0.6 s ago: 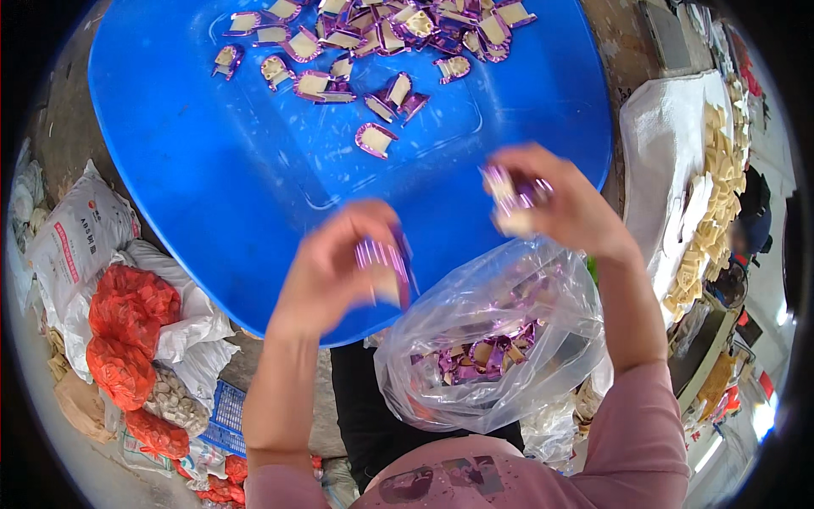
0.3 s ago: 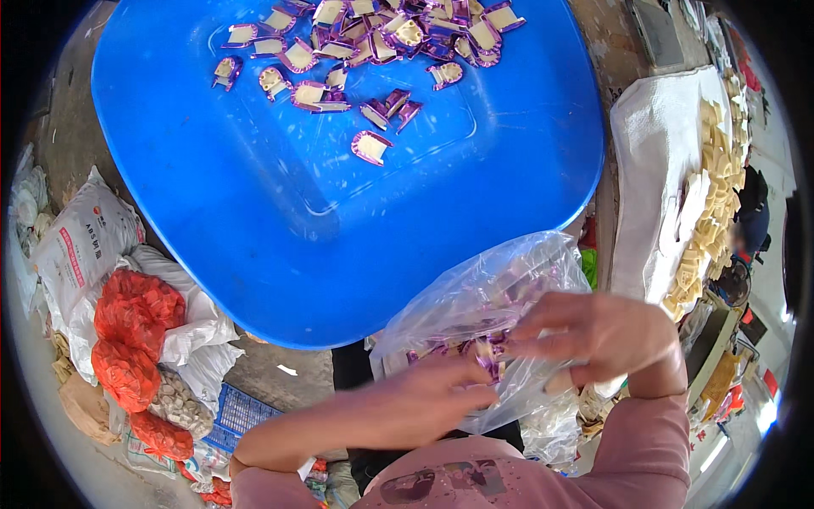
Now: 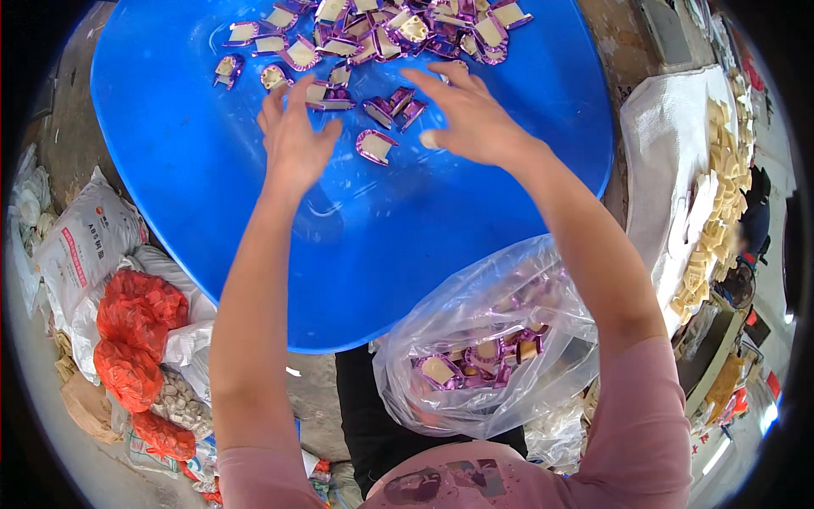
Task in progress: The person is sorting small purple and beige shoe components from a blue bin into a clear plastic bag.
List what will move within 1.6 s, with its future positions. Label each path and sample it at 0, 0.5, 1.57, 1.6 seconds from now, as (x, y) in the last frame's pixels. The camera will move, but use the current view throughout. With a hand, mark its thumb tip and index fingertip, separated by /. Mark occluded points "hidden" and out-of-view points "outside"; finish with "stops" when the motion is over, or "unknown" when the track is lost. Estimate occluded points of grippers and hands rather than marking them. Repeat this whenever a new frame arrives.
bunch of purple and beige shoe components: (327, 97) (362, 175) hidden hidden
bunch of purple and beige shoe components: (406, 107) (486, 171) hidden hidden
small bunch of purple and beige shoe components: (273, 78) (273, 78) (320, 93) (327, 99)
small bunch of purple and beige shoe components: (454, 69) (454, 69) (469, 78) (468, 77)
purple and beige shoe component: (340, 76) (340, 76) (362, 95) (368, 93)
left hand: (334, 122)/(321, 81) (376, 200)/(371, 173) (328, 113)/(313, 82) (338, 122)/(326, 92)
right hand: (439, 139)/(415, 77) (481, 196)/(471, 156) (473, 89)/(474, 62) (474, 89)/(474, 64)

